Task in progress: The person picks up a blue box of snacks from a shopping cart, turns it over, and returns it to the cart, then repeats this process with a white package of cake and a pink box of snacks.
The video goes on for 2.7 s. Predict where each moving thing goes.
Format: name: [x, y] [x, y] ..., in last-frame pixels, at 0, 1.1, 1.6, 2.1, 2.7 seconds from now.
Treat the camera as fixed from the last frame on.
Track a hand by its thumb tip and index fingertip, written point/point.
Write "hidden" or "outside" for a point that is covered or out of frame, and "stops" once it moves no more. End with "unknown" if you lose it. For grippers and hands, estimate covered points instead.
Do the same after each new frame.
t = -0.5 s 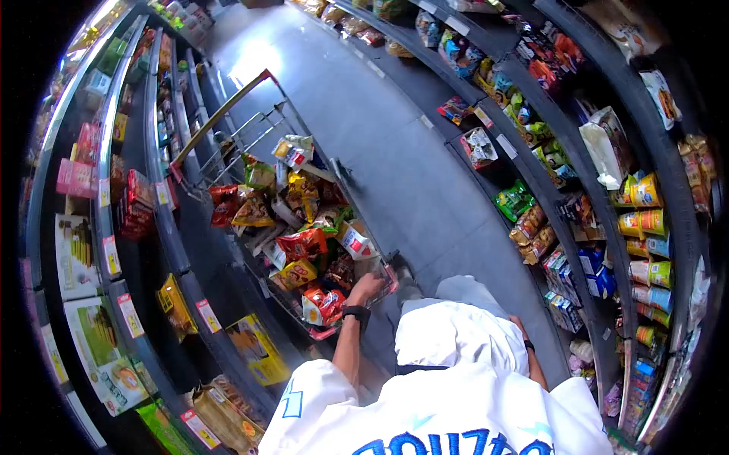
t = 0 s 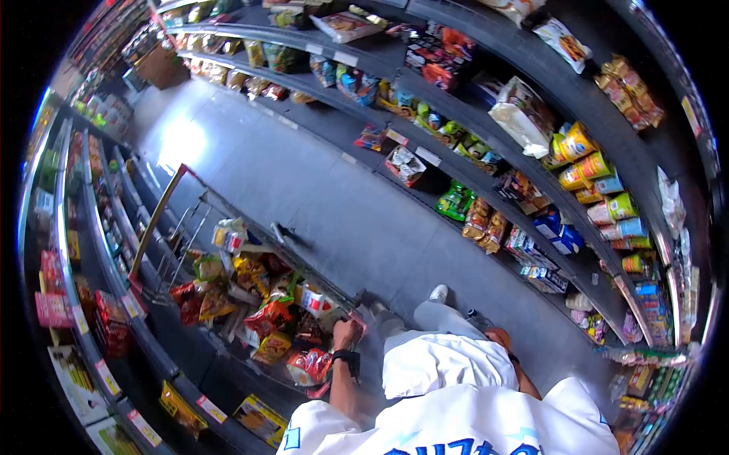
pink and blue snack box: hidden [520, 307] [599, 323] [604, 298] [591, 320]
left hand: [349, 320]/[354, 329] [516, 318]/[503, 290] [603, 312]/[597, 308] [598, 302]/[596, 289] [587, 301]/[577, 305]
right hand: [484, 336]/[482, 336] [540, 329]/[555, 294] [604, 340]/[596, 317] [595, 328]/[617, 303] [600, 319]/[602, 318]

